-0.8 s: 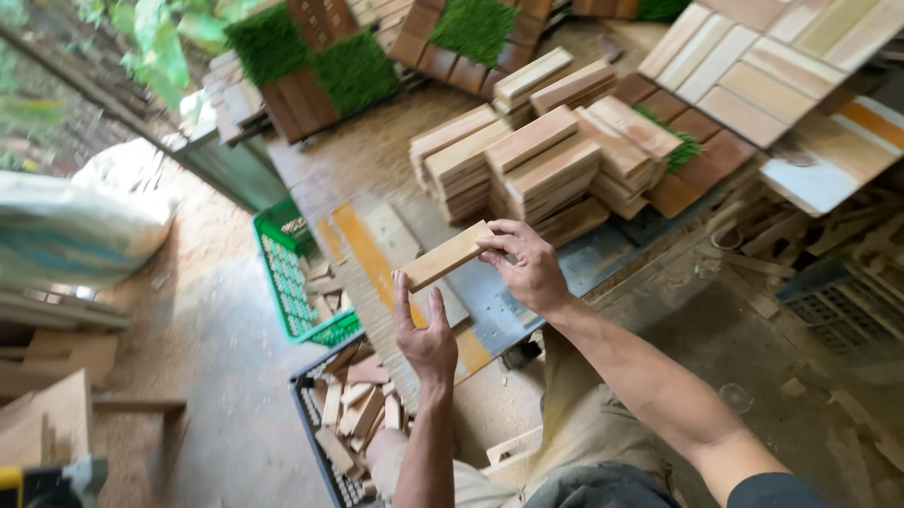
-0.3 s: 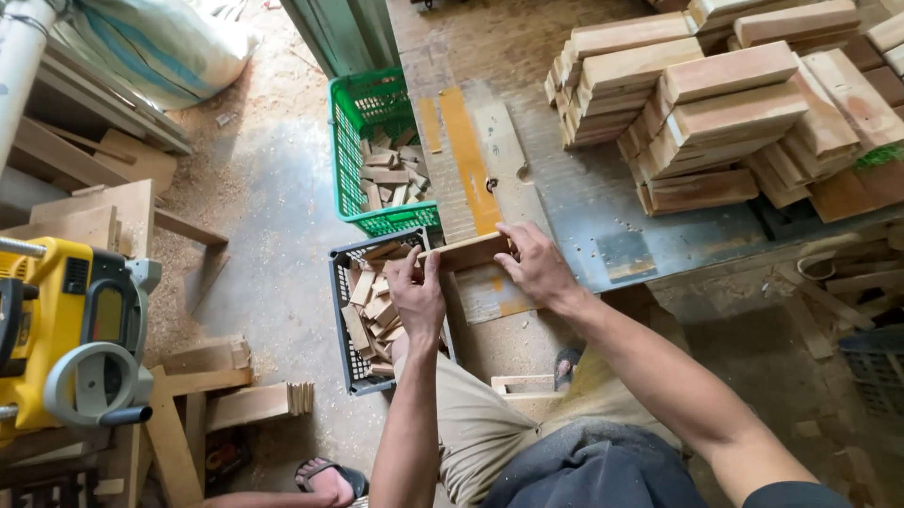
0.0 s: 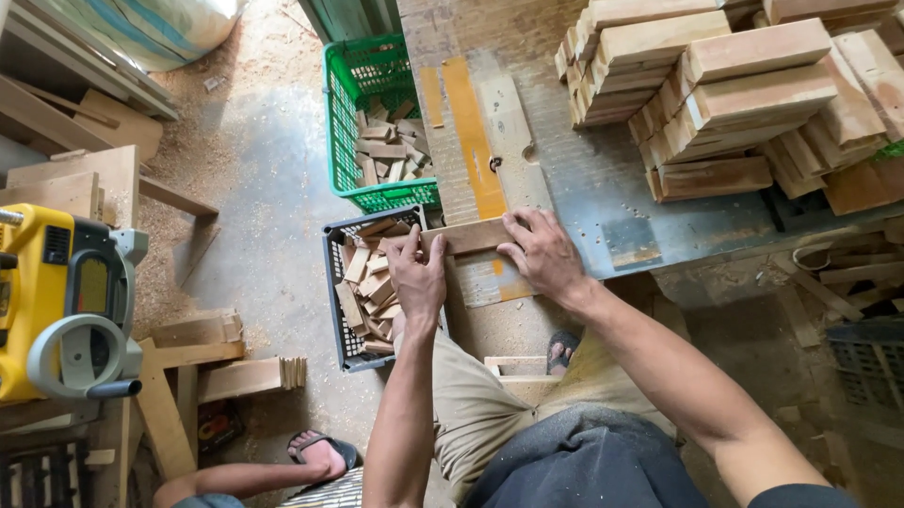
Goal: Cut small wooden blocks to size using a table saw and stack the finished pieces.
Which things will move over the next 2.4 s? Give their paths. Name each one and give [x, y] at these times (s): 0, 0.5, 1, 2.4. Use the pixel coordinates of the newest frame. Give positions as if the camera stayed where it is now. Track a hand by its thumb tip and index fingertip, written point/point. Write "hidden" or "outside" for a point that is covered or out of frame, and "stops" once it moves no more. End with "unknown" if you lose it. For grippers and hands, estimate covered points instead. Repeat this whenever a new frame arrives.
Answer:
left hand: [439, 237]/[413, 224] [448, 232]/[431, 217] [450, 254]/[434, 231] [472, 245]/[451, 229]
right hand: [499, 246]/[504, 218] [507, 219]/[508, 215] [500, 241]/[498, 230] [492, 236]/[500, 217]

